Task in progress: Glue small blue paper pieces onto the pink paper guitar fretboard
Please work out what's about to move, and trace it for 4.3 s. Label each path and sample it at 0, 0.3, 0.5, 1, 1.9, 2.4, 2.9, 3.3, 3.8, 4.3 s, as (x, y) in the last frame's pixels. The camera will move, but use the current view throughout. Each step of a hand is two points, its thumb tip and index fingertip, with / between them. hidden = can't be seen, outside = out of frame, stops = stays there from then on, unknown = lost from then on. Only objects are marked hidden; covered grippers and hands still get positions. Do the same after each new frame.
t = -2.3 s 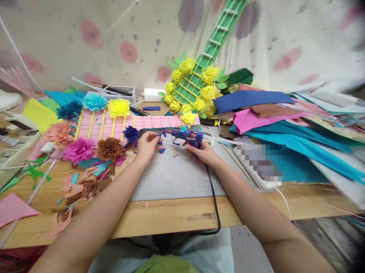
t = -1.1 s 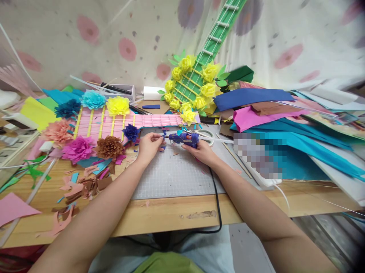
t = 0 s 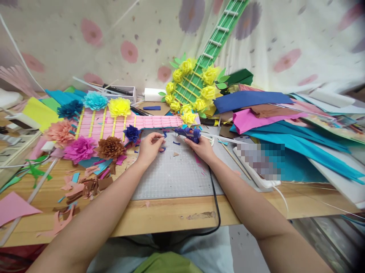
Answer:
small blue paper petal: (165, 136) (151, 124) (127, 118) (120, 129) (121, 131) hidden hidden hidden hidden hidden
left hand: (165, 138)/(163, 138) (149, 126)/(146, 123) (126, 119)/(116, 114) (119, 131)/(114, 127) (120, 132)/(113, 128) unknown
right hand: (184, 139)/(188, 140) (184, 139)/(190, 138) (186, 143)/(197, 142) (143, 146)/(146, 137) (127, 136)/(130, 122) (131, 134)/(132, 122) stops

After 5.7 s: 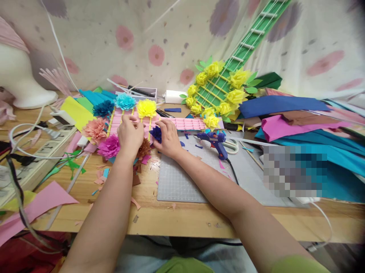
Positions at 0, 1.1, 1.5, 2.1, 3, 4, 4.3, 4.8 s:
blue hot glue gun: (214, 139) (214, 139) (215, 139) (218, 132) (217, 136) (211, 141) stops
small blue paper petal: hidden hidden (186, 151) (185, 148) (183, 143) stops
right hand: (154, 137)/(154, 123) (221, 161)/(235, 164) (209, 149)/(215, 147) (215, 139)/(212, 139) (213, 144)/(211, 144) (208, 149)/(208, 149) stops

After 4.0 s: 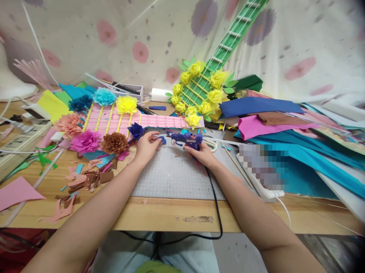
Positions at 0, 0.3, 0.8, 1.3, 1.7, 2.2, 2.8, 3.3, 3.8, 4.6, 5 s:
small blue paper petal: (163, 140) (164, 141) (163, 141) (163, 138) (163, 138) (163, 140) (163, 139) (164, 139) (165, 139) (162, 136) (157, 134)
left hand: (162, 139)/(160, 135) (163, 141)/(161, 138) (160, 137)/(161, 136) (161, 138)/(161, 137) (161, 135)/(161, 137) (160, 136)/(160, 138) (161, 137)/(161, 138) (162, 137)/(162, 139) (163, 140)/(163, 142) (160, 139)/(161, 139) (156, 137)/(158, 137)
right hand: (185, 147)/(187, 147) (183, 146)/(188, 150) (184, 146)/(187, 148) (181, 145)/(185, 148) (181, 144)/(183, 148) (180, 146)/(182, 148) (181, 145)/(182, 146) (182, 144)/(182, 145) (185, 139)/(190, 143) (167, 136)/(159, 129) (161, 133)/(156, 129)

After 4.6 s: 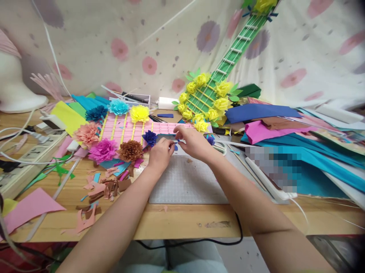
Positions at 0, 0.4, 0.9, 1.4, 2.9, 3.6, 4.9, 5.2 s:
small blue paper petal: (176, 142) (170, 140) (163, 126) (162, 131) (153, 136) (153, 137) hidden hidden
left hand: (173, 145)/(174, 145) (170, 143)/(170, 144) (149, 132)/(148, 127) (154, 137)/(156, 137) (150, 138)/(153, 139) (150, 138)/(153, 138) (171, 151)/(169, 150) (171, 151)/(171, 151)
right hand: (182, 142)/(174, 135) (176, 139)/(170, 136) (166, 128)/(171, 123) (166, 132)/(170, 127) (156, 137)/(161, 129) (159, 141)/(160, 131) (209, 161)/(217, 162) (199, 152)/(204, 151)

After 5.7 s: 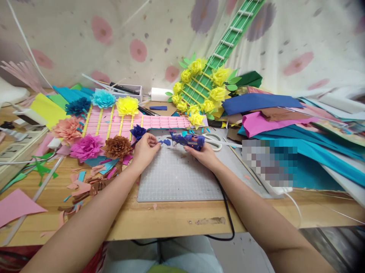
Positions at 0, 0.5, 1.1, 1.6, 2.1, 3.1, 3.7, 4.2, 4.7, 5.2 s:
blue hot glue gun: (190, 140) (184, 144) (183, 144) (186, 140) (194, 134) (197, 134) stops
small blue paper petal: (160, 143) (161, 142) (162, 143) (163, 143) (157, 139) (152, 132) (154, 129) (151, 128) (147, 131) (145, 131)
left hand: (160, 144)/(155, 141) (160, 144)/(154, 141) (161, 144)/(154, 141) (162, 146)/(157, 141) (159, 140)/(152, 134) (147, 135)/(137, 131) (151, 138)/(149, 120) (143, 132)/(138, 113) (137, 132)/(129, 114) (137, 132)/(129, 115)
right hand: (185, 146)/(185, 145) (180, 150)/(179, 149) (179, 150)/(180, 149) (181, 146)/(182, 145) (189, 137)/(194, 138) (154, 132)/(159, 132) (157, 131)/(155, 128) (156, 128)/(154, 123) (150, 133)/(150, 127) (148, 133)/(148, 128)

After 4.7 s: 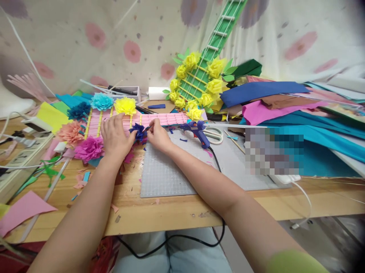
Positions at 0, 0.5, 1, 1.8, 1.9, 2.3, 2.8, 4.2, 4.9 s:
blue hot glue gun: (195, 128) (195, 128) (195, 128) (195, 128) (195, 128) (195, 128) (194, 128) (194, 134) (191, 137)
left hand: (136, 131)/(126, 114) (136, 131)/(126, 115) (135, 131)/(126, 116) (140, 130)/(139, 117) (147, 133)/(147, 120) (165, 141)/(166, 136) (165, 137)/(169, 131) (165, 136)/(166, 136) (166, 137)/(167, 137)
right hand: (149, 131)/(148, 125) (147, 132)/(147, 126) (149, 130)/(149, 124) (165, 136)/(162, 129) (174, 139)/(169, 135) (197, 143)/(207, 144) (190, 135)/(194, 131) (189, 141)/(190, 142) (186, 142)/(188, 139)

